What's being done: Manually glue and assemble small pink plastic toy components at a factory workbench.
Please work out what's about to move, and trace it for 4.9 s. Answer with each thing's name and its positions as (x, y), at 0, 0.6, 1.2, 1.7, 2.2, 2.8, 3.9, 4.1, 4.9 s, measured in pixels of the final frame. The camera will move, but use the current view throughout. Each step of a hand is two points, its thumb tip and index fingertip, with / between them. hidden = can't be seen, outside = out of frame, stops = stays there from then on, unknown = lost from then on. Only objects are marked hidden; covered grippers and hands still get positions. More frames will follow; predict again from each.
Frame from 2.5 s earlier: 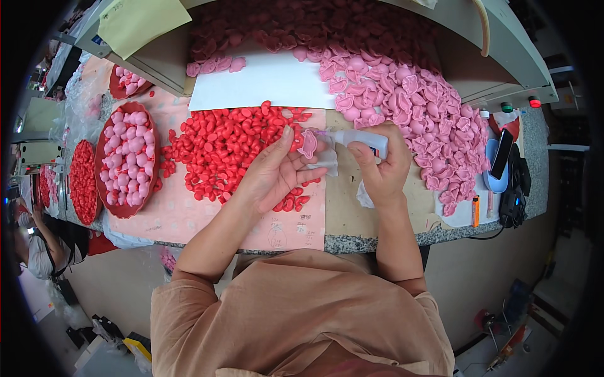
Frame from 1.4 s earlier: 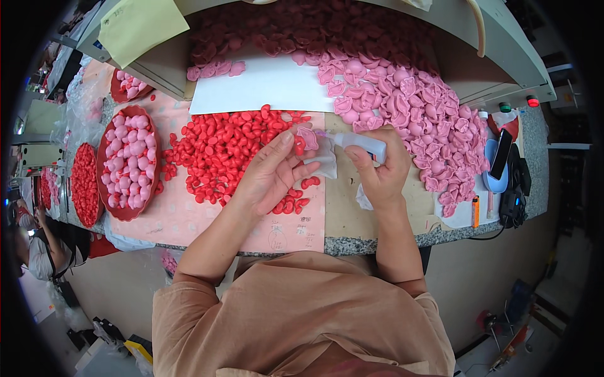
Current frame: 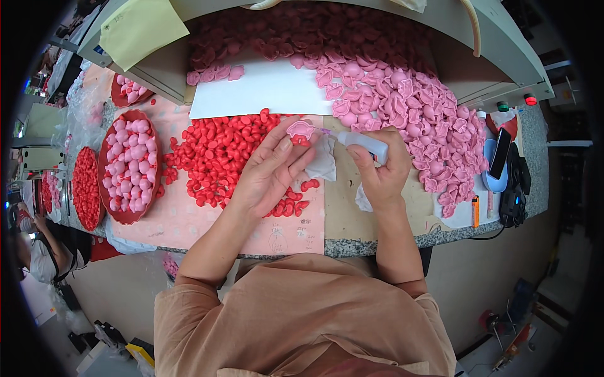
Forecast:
small glue bottle with purple nozzle: (363, 144) (360, 146) (359, 147) (358, 150) (363, 147) (366, 144) (431, 165) (432, 182) (392, 164)
pink toy half with red feet: hidden (300, 132) (299, 130) (301, 131) (300, 131) (303, 133) (297, 147) (304, 158) (309, 151)
right hand: (349, 147)/(365, 137) (344, 150)/(362, 139) (345, 151)/(360, 141) (342, 156)/(357, 144) (351, 149)/(364, 141) (355, 146)/(368, 140) (417, 156)/(430, 152) (419, 168)/(423, 166) (368, 168)/(376, 164)

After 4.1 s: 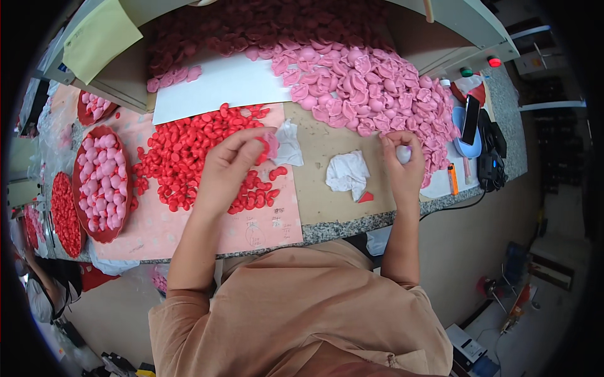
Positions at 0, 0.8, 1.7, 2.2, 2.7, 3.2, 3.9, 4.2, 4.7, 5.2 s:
small glue bottle with purple nozzle: (403, 154) (359, 141) (359, 156) (333, 165) (338, 158) (338, 164) (318, 159) stops
pink toy half with red feet: (268, 146) (272, 138) (289, 147) (292, 155) (300, 159) (303, 159) (279, 153) (274, 152) stops
pink plastic half shell: hidden (331, 141) (329, 142) (300, 151) (308, 154) (310, 159) (280, 147) (275, 147) stops
left hand: (258, 142)/(268, 130) (249, 131)/(266, 130) (270, 144)/(289, 136) (277, 147)/(293, 139) (286, 155)/(297, 150) (298, 166)/(301, 154) (263, 155)/(270, 138) (254, 157)/(263, 139) stops
right hand: (387, 142)/(391, 140) (335, 148)/(344, 144) (329, 155)/(332, 136) (301, 166)/(304, 141) (310, 163)/(305, 150) (308, 171)/(309, 150) (285, 163)/(291, 134) (286, 159)/(284, 135) unknown

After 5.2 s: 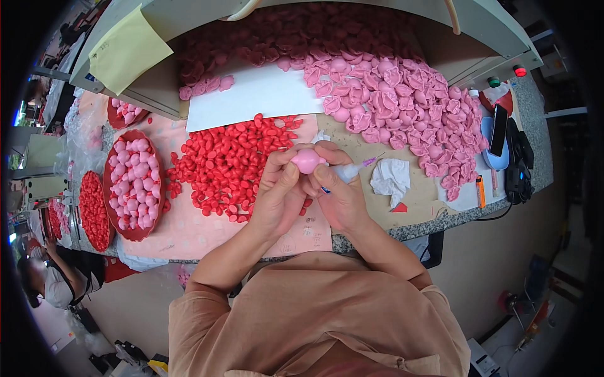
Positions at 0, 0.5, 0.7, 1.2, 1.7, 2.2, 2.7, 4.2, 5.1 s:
pink toy half with red feet: (307, 164) (307, 165) (304, 159) (318, 151) (320, 157) (319, 156) (316, 152) (321, 171) (319, 172)
pink plastic half shell: (308, 159) (308, 160) (305, 155) (319, 159) (322, 164) (320, 163) (318, 155) (324, 167) (322, 167)
left hand: (286, 168)/(292, 152) (286, 168)/(291, 151) (287, 164)/(293, 145) (307, 168)/(301, 139) (315, 175)/(303, 137) (313, 172)/(310, 151) (303, 165)/(301, 148) (313, 171)/(315, 165) (310, 174)/(312, 165)
right hand: (321, 172)/(319, 152) (320, 172)/(319, 153) (319, 168)/(317, 149) (325, 163)/(319, 142) (323, 171)/(323, 147) (324, 169)/(324, 144) (327, 159)/(317, 144) (329, 175)/(320, 160) (328, 176)/(318, 162)

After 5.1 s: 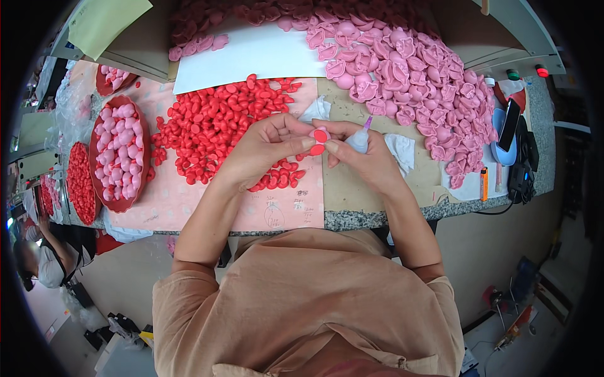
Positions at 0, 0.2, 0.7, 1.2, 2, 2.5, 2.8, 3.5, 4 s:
small glue bottle with purple nozzle: (357, 142) (373, 144) (361, 147) (370, 137) (375, 139) (375, 140) (381, 143) (364, 140) (365, 137)
pink toy half with red feet: (319, 140) (334, 139) (325, 142) (335, 133) (337, 136) (338, 135) (345, 139) (325, 133) (325, 128)
pink plastic half shell: (323, 136) (339, 137) hidden hidden hidden hidden hidden (328, 134) (330, 133)
left hand: (308, 141)/(311, 133) (320, 140)/(323, 134) (311, 146)/(313, 140) (325, 138)/(323, 131) (326, 138)/(325, 133) (328, 140)/(327, 133) (330, 143)/(331, 135) (315, 136)/(320, 131) (312, 134)/(323, 129)
right hand: (328, 146)/(319, 129) (336, 147)/(328, 130) (331, 152)/(324, 134) (341, 133)/(335, 114) (344, 135)/(338, 116) (345, 136)/(339, 117) (351, 139)/(346, 119) (334, 139)/(326, 119) (338, 132)/(328, 117)

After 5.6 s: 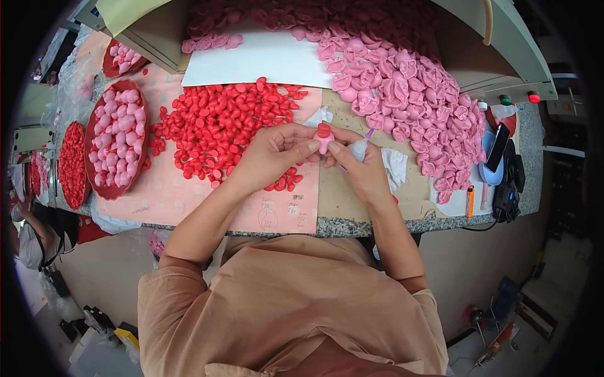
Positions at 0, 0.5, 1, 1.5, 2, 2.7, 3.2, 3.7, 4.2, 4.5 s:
pink plastic half shell: (234, 41) (234, 41) (234, 41) (234, 41) (234, 41) (234, 41) (234, 41) (234, 41) (252, 50) (267, 57)
left hand: (315, 144)/(320, 137) (314, 143)/(319, 138) (314, 144)/(320, 135) (314, 144)/(321, 135) (312, 135)/(321, 146) (321, 145)/(330, 128) (322, 149)/(324, 134) (109, 125)/(94, 121) (242, 43)/(244, 25) (254, 54)/(269, 40)
right hand: (331, 147)/(325, 130) (331, 146)/(325, 129) (331, 146)/(326, 129) (332, 145)/(325, 128) (335, 145)/(329, 125) (341, 138)/(329, 137) (339, 139)/(326, 141) (366, 128)/(338, 134) (341, 137)/(336, 131) (335, 139)/(342, 129)

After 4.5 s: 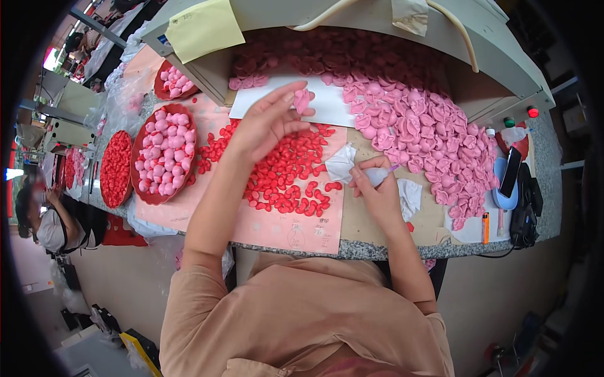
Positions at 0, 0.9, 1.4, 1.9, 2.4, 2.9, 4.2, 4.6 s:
small glue bottle with purple nozzle: (374, 177) (375, 161) (369, 161) (383, 154) (365, 163) (369, 164) (363, 166) (360, 168)
pink plastic half shell: (301, 100) (318, 147) (323, 158) (319, 151) (331, 153) (334, 155) stops
red plastic toy feet piece: (333, 187) (349, 147) (348, 152) (357, 150) (342, 154) (352, 156) (347, 158) (344, 159)
left hand: (291, 96)/(302, 85) (302, 133)/(325, 131) (332, 153)/(338, 150) (322, 153)/(327, 138) (329, 158)/(333, 147) (332, 158)/(339, 152) stops
right hand: (357, 171)/(363, 163) (347, 161)/(351, 150) (348, 158)/(350, 144) (358, 154)/(358, 139) (342, 161)/(343, 147) (350, 160)/(346, 152) (343, 164)/(341, 158) (340, 165)/(337, 159)

